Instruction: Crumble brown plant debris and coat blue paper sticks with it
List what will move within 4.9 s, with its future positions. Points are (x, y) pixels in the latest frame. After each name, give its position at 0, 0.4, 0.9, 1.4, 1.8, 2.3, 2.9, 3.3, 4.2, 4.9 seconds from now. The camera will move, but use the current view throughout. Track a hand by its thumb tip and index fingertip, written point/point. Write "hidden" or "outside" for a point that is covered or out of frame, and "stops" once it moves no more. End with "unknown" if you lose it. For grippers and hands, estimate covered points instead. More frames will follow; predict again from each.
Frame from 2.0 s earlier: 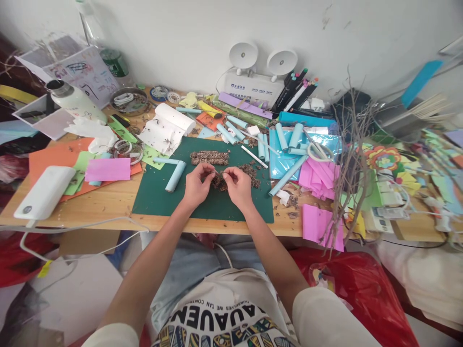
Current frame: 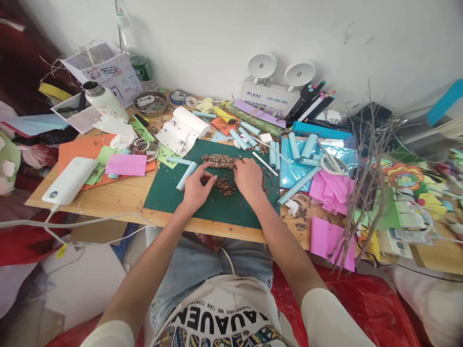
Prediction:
debris-coated paper stick: (220, 165) (228, 167) (226, 166) (224, 167) (228, 160) (222, 161) stops
left hand: (214, 176)/(214, 164) (226, 172)/(233, 162) (218, 169)/(223, 161) (215, 170)/(218, 152) (219, 163)/(221, 150) (210, 143)/(210, 137) (222, 175)/(222, 161) (223, 177)/(221, 173) (207, 160)/(213, 166) (224, 183)/(223, 184)
right hand: (237, 168)/(235, 166) (237, 168)/(232, 164) (237, 170)/(233, 168) (238, 170)/(236, 162) (234, 161)/(232, 151) (231, 146)/(227, 144) (233, 169)/(228, 167) (227, 171)/(228, 164) (219, 176)/(220, 175) (223, 183)/(223, 186)

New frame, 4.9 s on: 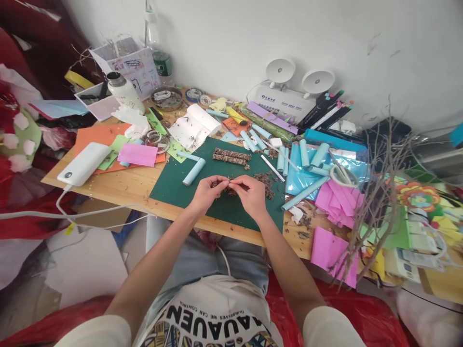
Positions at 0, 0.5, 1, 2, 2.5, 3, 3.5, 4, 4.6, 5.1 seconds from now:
left hand: (231, 181)/(230, 182) (226, 175)/(224, 180) (229, 176)/(228, 180) (224, 171)/(228, 169) (226, 175)/(227, 173) (226, 175)/(227, 177) (228, 177)/(232, 175) stops
right hand: (230, 182)/(230, 184) (232, 174)/(233, 180) (231, 178)/(229, 181) (237, 179)/(233, 173) (230, 179)/(231, 173) (239, 176)/(235, 177) (233, 179)/(229, 176) (238, 179)/(234, 179) stops

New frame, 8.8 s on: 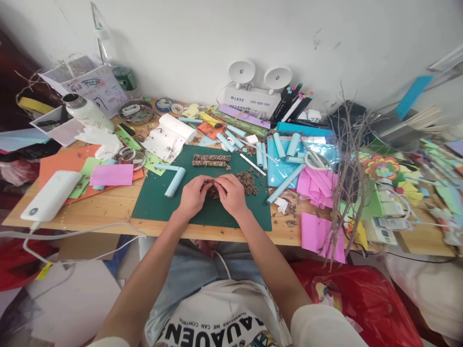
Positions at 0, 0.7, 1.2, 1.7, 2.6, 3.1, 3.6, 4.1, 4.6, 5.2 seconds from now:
left hand: (210, 183)/(212, 181) (210, 182)/(211, 183) (210, 184)/(212, 186) (210, 183)/(213, 180) (210, 182)/(214, 181) (211, 186)/(213, 184) (207, 182)/(209, 181) (211, 184)/(214, 182) (208, 181)/(209, 187) (207, 180)/(211, 172)

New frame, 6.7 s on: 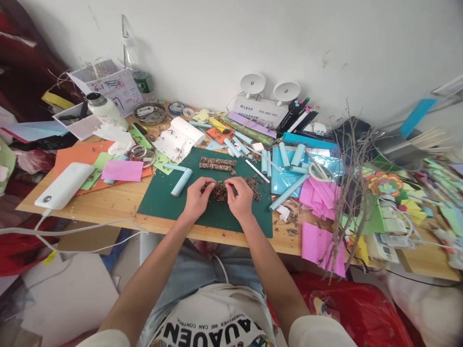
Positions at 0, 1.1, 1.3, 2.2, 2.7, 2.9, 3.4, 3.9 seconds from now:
right hand: (230, 184)/(225, 184) (224, 187)/(220, 186) (218, 190)/(215, 185) (222, 188)/(217, 188) (221, 189)/(220, 179) (221, 189)/(215, 184) (226, 186)/(222, 187) (225, 185)/(221, 185)

